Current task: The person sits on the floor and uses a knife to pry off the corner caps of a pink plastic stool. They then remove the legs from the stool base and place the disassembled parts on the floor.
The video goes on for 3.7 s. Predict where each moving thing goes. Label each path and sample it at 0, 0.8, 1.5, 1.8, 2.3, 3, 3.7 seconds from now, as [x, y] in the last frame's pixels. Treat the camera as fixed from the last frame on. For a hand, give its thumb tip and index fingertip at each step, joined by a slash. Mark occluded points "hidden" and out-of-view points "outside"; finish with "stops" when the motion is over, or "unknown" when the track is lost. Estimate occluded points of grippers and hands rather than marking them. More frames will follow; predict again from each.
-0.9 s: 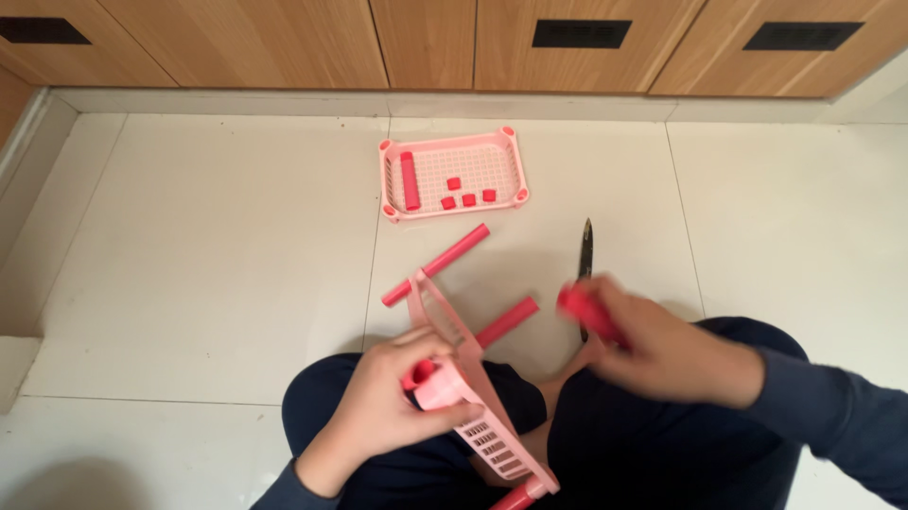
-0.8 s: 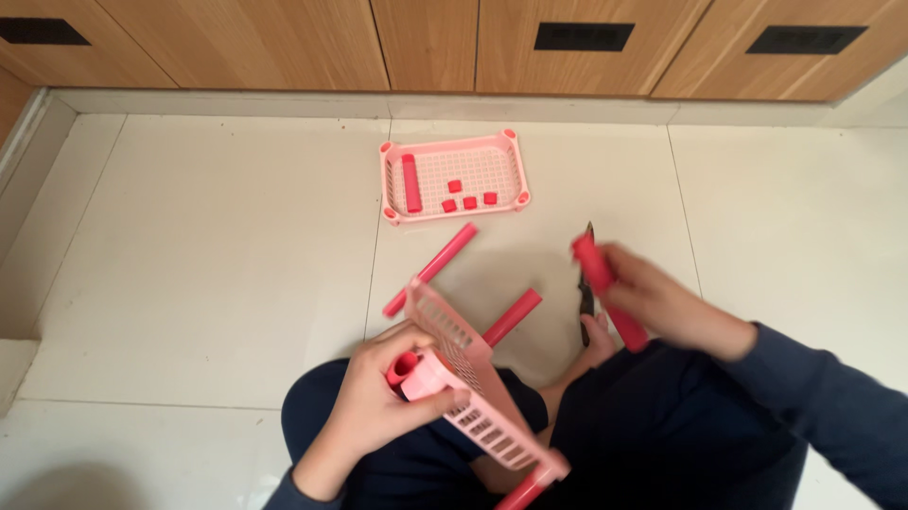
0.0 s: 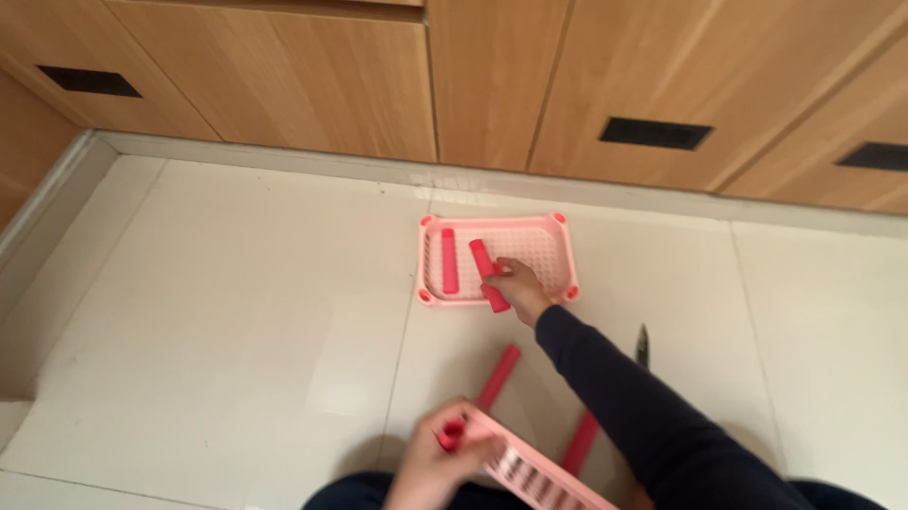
pink perforated stool tray with red legs: [532, 472] [537, 459] [535, 431] [547, 411] [567, 377] [533, 465] [534, 404]
long red plastic leg tube: [488, 275] [466, 253] stops
short red plastic foot: [450, 435] [474, 430] [502, 258] [513, 257] [513, 257] hidden hidden
left hand: [500, 450]/[490, 439] [524, 453]/[510, 405] [494, 262]/[490, 246] [491, 260]/[492, 249] [431, 358]/[433, 306] [416, 340]/[390, 321] [523, 448]/[512, 402]
right hand: [493, 278]/[496, 266] [551, 380]/[540, 392] [631, 441]/[602, 431] unknown

